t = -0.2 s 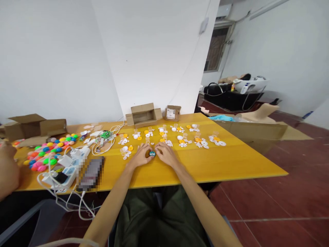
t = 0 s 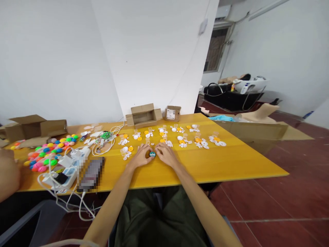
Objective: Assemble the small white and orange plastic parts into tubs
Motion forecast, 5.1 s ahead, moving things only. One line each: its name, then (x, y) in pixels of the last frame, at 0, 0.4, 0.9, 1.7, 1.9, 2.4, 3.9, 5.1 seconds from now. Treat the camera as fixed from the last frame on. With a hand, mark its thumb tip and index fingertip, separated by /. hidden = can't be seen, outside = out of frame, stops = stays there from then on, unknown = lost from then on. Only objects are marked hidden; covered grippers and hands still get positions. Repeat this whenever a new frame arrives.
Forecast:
white round plastic cap: hidden hidden hidden (142, 147) (142, 147) (143, 146) (156, 143) (156, 146)
left hand: (152, 157)/(153, 154) (152, 157)/(153, 154) (153, 157)/(153, 154) (143, 149)/(144, 147) (142, 149)/(144, 147) (144, 148)/(145, 145) (155, 157)/(154, 148) (154, 156)/(154, 147)
right hand: (156, 150)/(154, 154) (156, 150)/(154, 154) (157, 150)/(155, 154) (156, 150)/(154, 154) (156, 150)/(154, 154) (157, 150)/(154, 154) (157, 144)/(156, 146) (155, 145)/(153, 149)

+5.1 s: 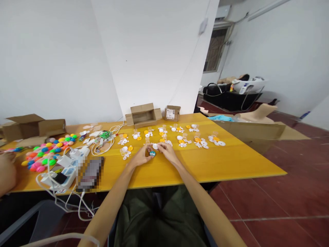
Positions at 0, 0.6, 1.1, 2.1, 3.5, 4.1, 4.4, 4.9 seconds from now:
white round plastic cap: (155, 146) (153, 147) (152, 152) stops
right hand: (155, 145)/(153, 149) (152, 148)/(151, 150) (151, 153)/(149, 154) stops

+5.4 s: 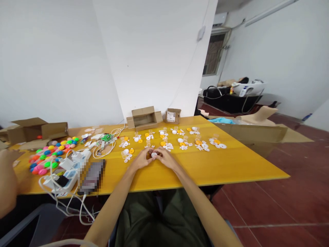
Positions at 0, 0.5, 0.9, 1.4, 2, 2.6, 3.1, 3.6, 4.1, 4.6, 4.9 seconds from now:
left hand: (155, 158)/(156, 153) (155, 157)/(156, 153) (155, 158)/(156, 153) (155, 158)/(155, 150) (154, 159)/(155, 149) (143, 150)/(145, 145) (146, 151)/(151, 149) (148, 151)/(149, 151) (146, 150)/(148, 152) (146, 149)/(147, 150) (149, 151)/(151, 153)
right hand: (152, 156)/(151, 155) (152, 157)/(151, 156) (152, 156)/(150, 156) (153, 156)/(151, 156) (152, 156)/(150, 156) (152, 156)/(150, 156) (154, 152)/(151, 154) (152, 147)/(149, 147) stops

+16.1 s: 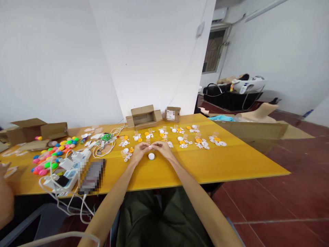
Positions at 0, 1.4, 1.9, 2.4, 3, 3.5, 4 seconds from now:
small white plastic ring piece: (151, 147) (151, 145) (151, 146) (150, 145) (151, 145) (155, 141) (154, 144)
left hand: (152, 149)/(149, 147) (151, 146)/(149, 145) (150, 146)/(147, 145) (151, 147)/(150, 146) (151, 147)/(149, 147) (155, 160)/(151, 148) (152, 156)/(152, 149)

